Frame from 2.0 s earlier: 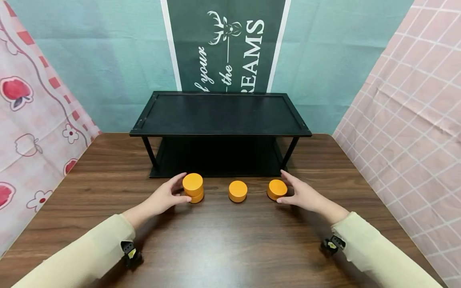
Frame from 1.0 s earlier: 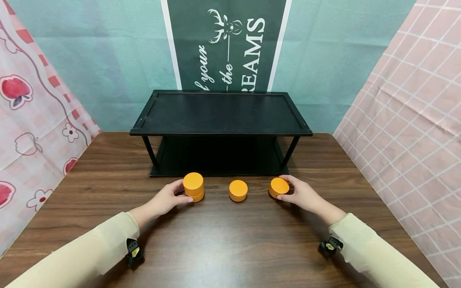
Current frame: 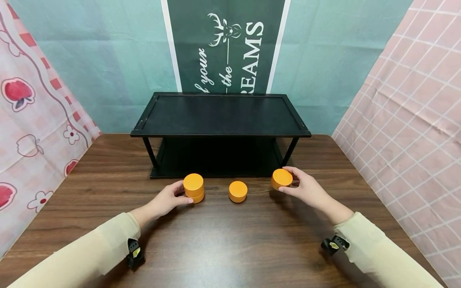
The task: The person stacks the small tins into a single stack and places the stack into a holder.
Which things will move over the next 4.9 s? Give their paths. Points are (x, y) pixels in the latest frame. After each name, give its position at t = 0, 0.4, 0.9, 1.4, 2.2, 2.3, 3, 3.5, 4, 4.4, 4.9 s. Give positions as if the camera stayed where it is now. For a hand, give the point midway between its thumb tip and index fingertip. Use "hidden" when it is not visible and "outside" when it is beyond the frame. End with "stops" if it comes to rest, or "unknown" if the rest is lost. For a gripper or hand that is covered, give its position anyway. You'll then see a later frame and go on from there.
small round orange tin: (282, 179) (285, 171) (282, 167) (273, 167) (255, 166) (253, 167) (239, 167) (231, 168) (220, 171) (208, 171) (196, 174)
right hand: (287, 180) (290, 171) (287, 167) (279, 167) (260, 166) (258, 166) (243, 166) (234, 168) (223, 170) (210, 171) (198, 174)

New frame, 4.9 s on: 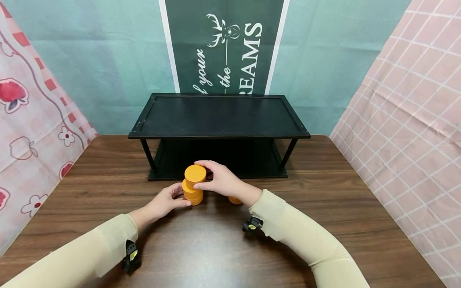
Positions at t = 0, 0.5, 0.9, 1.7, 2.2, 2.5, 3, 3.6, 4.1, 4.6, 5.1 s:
small round orange tin: (235, 201) (235, 201) (235, 201) (235, 201) (235, 201) (235, 201) (239, 192) (241, 191) (242, 182) (242, 173) (243, 167)
right hand: (197, 176) (193, 178) (199, 176) (233, 173) (244, 177) (246, 183) (242, 192) (243, 193) (244, 183) (245, 173) (246, 167)

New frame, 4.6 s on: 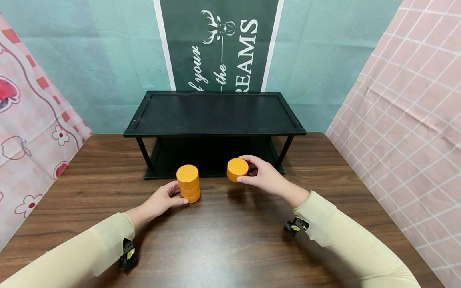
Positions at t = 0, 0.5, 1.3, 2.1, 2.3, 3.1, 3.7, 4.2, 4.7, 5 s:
small round orange tin: (238, 170) (239, 163) (232, 158) (212, 158) (209, 158) (189, 164) stops
right hand: (242, 170) (242, 164) (235, 159) (216, 158) (212, 158) (193, 164) (189, 166) (193, 167) (198, 189) (196, 194)

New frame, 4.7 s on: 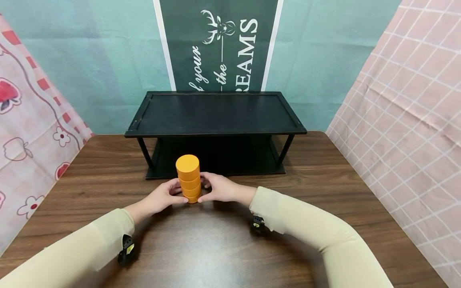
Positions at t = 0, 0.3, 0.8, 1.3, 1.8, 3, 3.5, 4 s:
stack of two orange tins: (192, 193) (191, 192) (197, 190) (206, 190) (215, 189) (228, 182) (229, 170) (230, 149)
small round orange tin: (189, 183) (189, 182) (196, 180) (207, 179) (216, 178) (232, 172) (233, 157) (234, 133)
small round orange tin: (188, 167) (188, 167) (196, 165) (205, 164) (216, 162) (231, 155) (233, 138) (235, 109)
left hand: (191, 191) (191, 192) (197, 190) (207, 190) (215, 189) (228, 183) (229, 171) (230, 151)
right hand: (200, 189) (197, 193) (201, 190) (211, 190) (219, 189) (233, 184) (234, 172) (235, 151)

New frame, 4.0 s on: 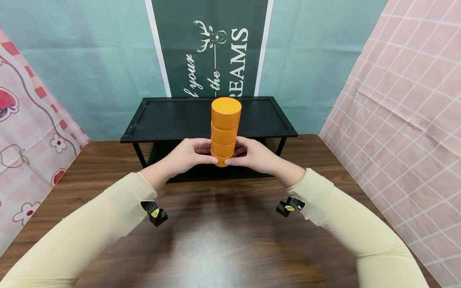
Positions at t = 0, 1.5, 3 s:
stack of two orange tins: (223, 151) (220, 118) (220, 119)
small round orange tin: (224, 135) (221, 98) (221, 99)
small round orange tin: (226, 113) (222, 78) (221, 79)
left hand: (223, 153) (220, 118) (209, 118)
right hand: (227, 154) (226, 117) (235, 119)

